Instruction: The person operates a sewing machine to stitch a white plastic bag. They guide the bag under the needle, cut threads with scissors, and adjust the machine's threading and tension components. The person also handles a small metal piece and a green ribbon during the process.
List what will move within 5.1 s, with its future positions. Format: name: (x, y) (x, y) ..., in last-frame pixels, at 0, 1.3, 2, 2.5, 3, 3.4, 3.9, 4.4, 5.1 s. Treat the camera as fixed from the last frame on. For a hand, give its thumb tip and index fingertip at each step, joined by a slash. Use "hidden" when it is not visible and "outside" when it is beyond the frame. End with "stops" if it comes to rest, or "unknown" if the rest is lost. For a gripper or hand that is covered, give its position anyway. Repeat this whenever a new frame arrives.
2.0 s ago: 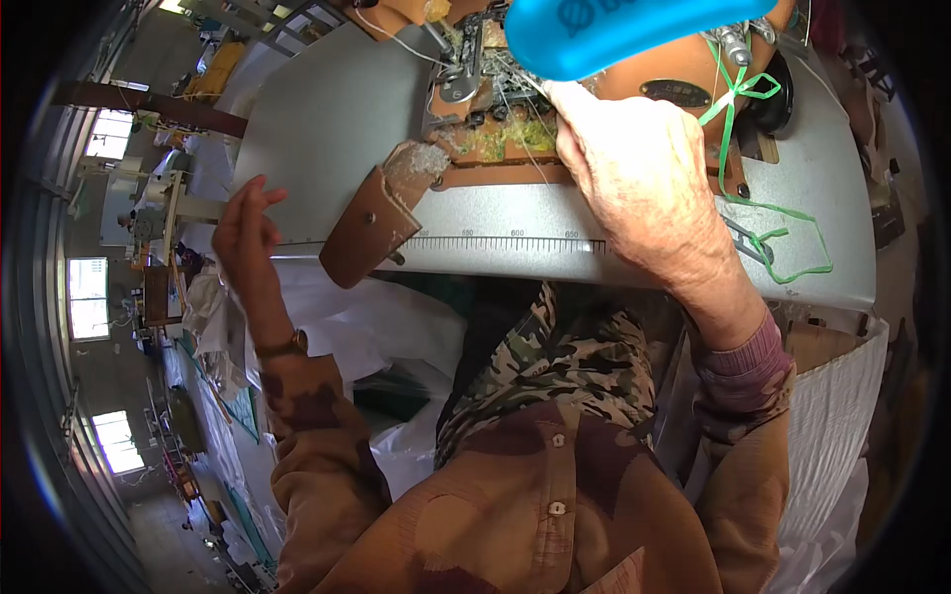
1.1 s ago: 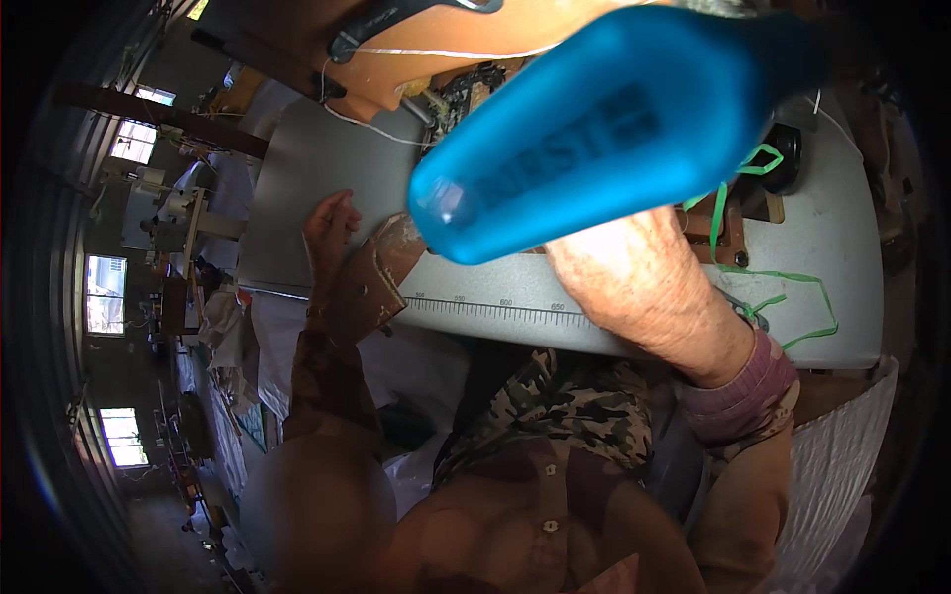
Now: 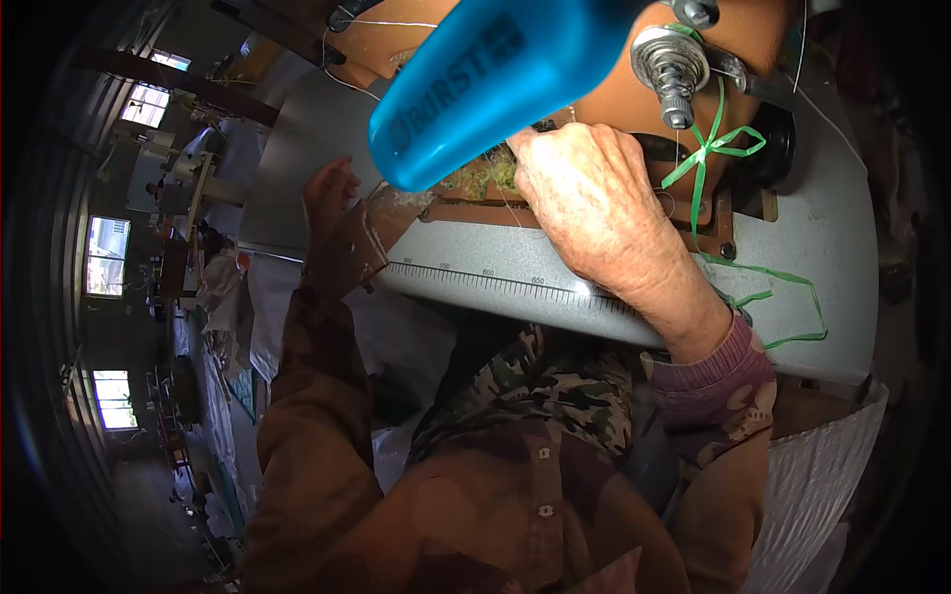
right hand: (537, 174)/(542, 172) (529, 161)/(515, 144) (531, 156)/(537, 159) (528, 158)/(531, 158) (528, 164)/(537, 166) (525, 167)/(528, 160) (519, 171)/(523, 160) (530, 179)/(527, 161) (523, 166)/(525, 153)

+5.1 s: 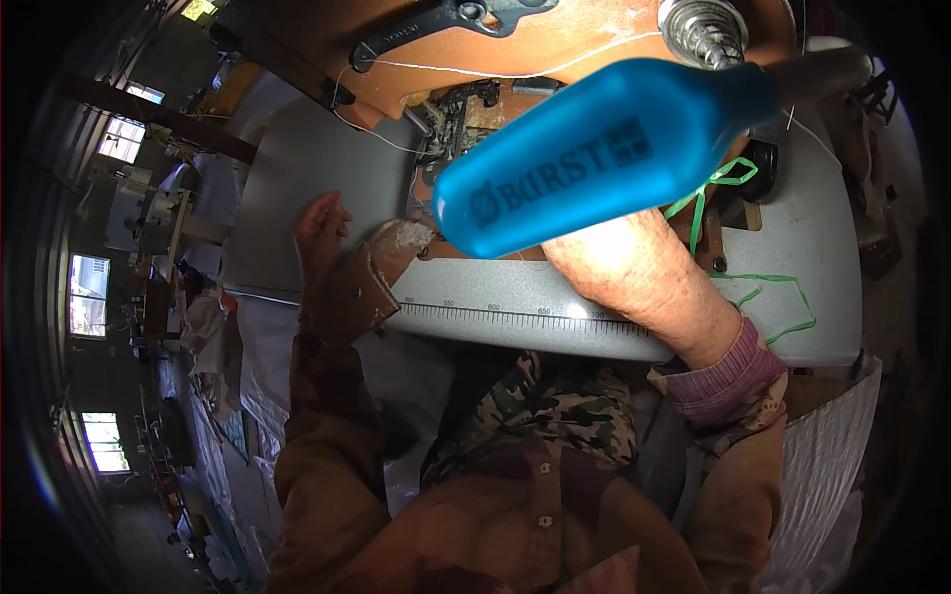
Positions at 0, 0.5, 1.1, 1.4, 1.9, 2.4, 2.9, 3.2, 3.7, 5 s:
left hand: (339, 205)/(341, 194) (339, 207)/(340, 195) (338, 206)/(340, 194) (339, 207)/(340, 194) (339, 206)/(340, 195) (339, 207)/(340, 194) (340, 205)/(341, 194) (315, 217)/(317, 204) (373, 206)/(377, 166) (309, 210)/(312, 221)
right hand: (531, 204)/(531, 191) (531, 209)/(533, 195) (533, 202)/(537, 191) (532, 203)/(535, 196) (534, 201)/(539, 193) (527, 205)/(532, 197) (542, 214)/(540, 194) (553, 218)/(539, 176) (535, 218)/(523, 202) (564, 220)/(539, 164)

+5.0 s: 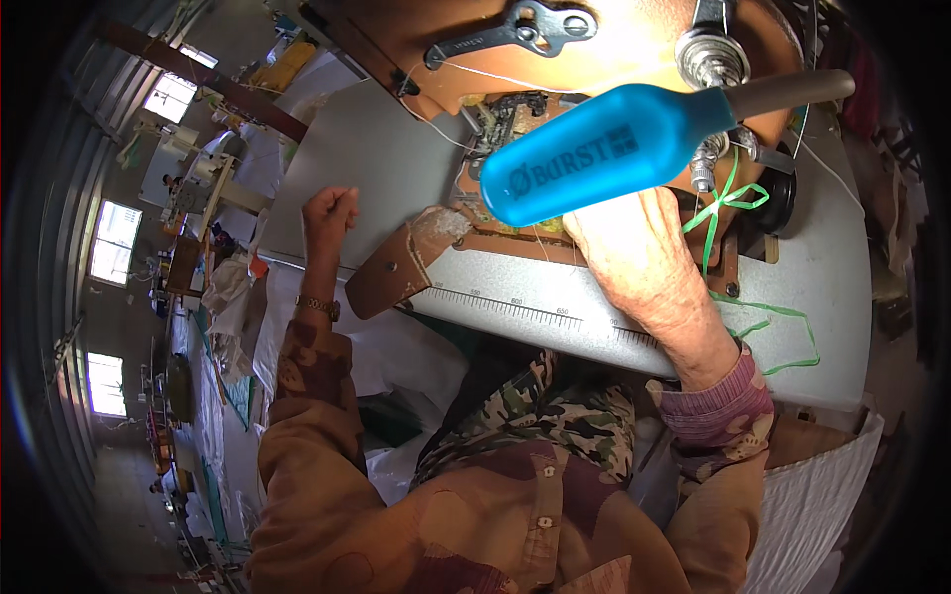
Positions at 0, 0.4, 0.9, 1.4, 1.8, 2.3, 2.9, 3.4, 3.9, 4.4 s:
left hand: (354, 190)/(355, 200) (379, 197)/(382, 210) (377, 196)/(381, 211) (380, 195)/(382, 211) (378, 193)/(382, 208) (379, 193)/(383, 207) (376, 197)/(382, 205) (380, 202)/(389, 199) (388, 193)/(390, 203) (385, 198)/(392, 192)
right hand: (590, 227)/(572, 171) (579, 214)/(572, 177) (572, 211)/(565, 177) (575, 215)/(568, 180) (570, 214)/(564, 179) (567, 215)/(563, 181) (567, 221)/(561, 177) (565, 224)/(560, 194) (564, 235)/(555, 230) (564, 230)/(552, 224)

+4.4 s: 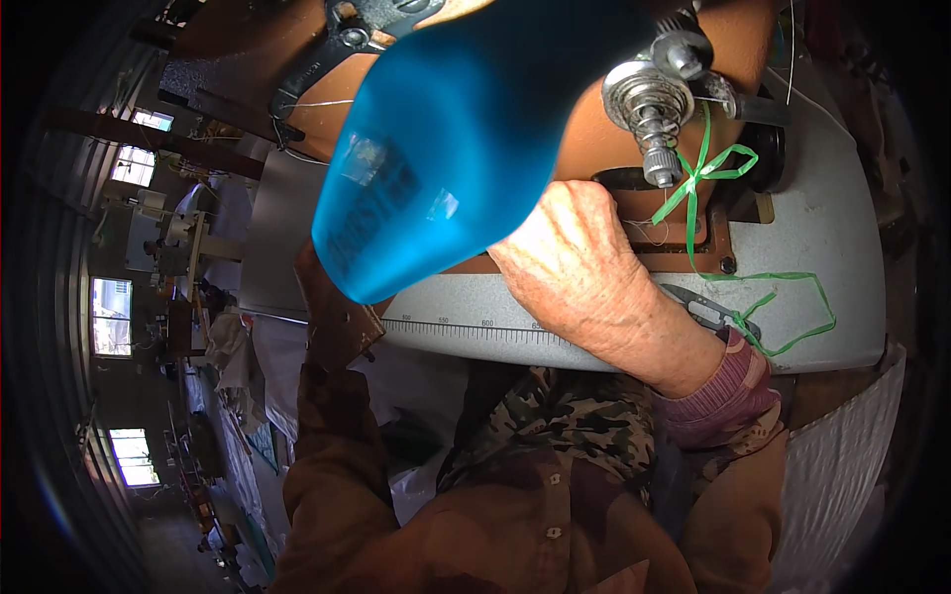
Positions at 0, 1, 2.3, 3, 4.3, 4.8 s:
left hand: (340, 234)/(347, 226) (295, 297)/(298, 282) (278, 220)/(283, 225) (339, 223)/(345, 239) stops
right hand: (520, 239)/(505, 235) (536, 208)/(520, 160) (536, 222)/(512, 172) (522, 213)/(512, 181) (511, 215)/(500, 175) (522, 229)/(502, 183)

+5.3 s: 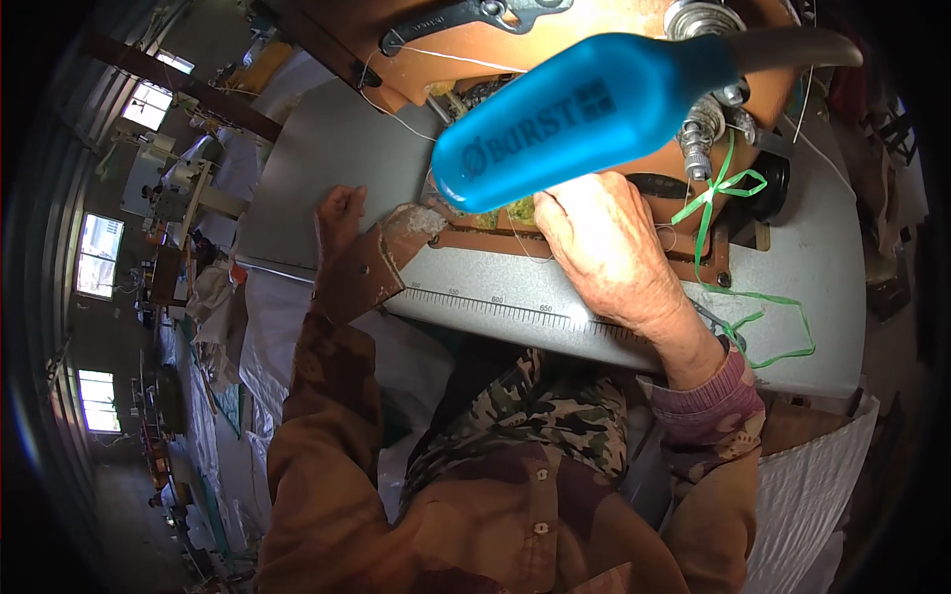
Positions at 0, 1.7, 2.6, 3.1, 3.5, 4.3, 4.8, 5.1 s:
metal tweezers: hidden (538, 225) (586, 344) (626, 274) (574, 203) (571, 213) (579, 207) (582, 205)
left hand: (360, 186)/(360, 200) (466, 263)/(485, 259) (524, 199)/(539, 218) (513, 202)/(556, 211) (305, 348)/(333, 338) (332, 205)/(343, 210) stops
right hand: (547, 211)/(551, 206) (540, 259)/(542, 172) (563, 302)/(537, 264) (570, 250)/(568, 229) (535, 192)/(524, 163) (531, 200)/(524, 175) (538, 203)/(531, 176) (542, 210)/(534, 178)

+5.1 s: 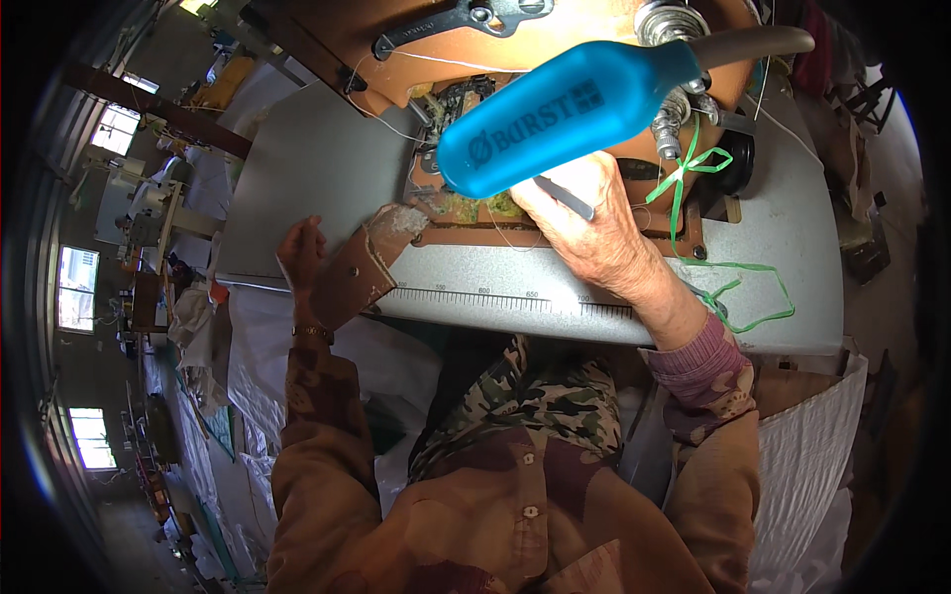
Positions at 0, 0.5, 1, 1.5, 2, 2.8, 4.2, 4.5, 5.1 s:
metal tweezers: (560, 195) (565, 197) (566, 196) (571, 201) (578, 202) (593, 207) (572, 214) (575, 211) (578, 208)
right hand: (523, 202)/(514, 172) (522, 190)/(514, 168) (523, 193)/(518, 172) (524, 184)/(516, 164) (527, 180)/(520, 162) (530, 175)/(527, 154) (522, 188)/(515, 162) (522, 182)/(517, 159) (519, 177)/(516, 156)

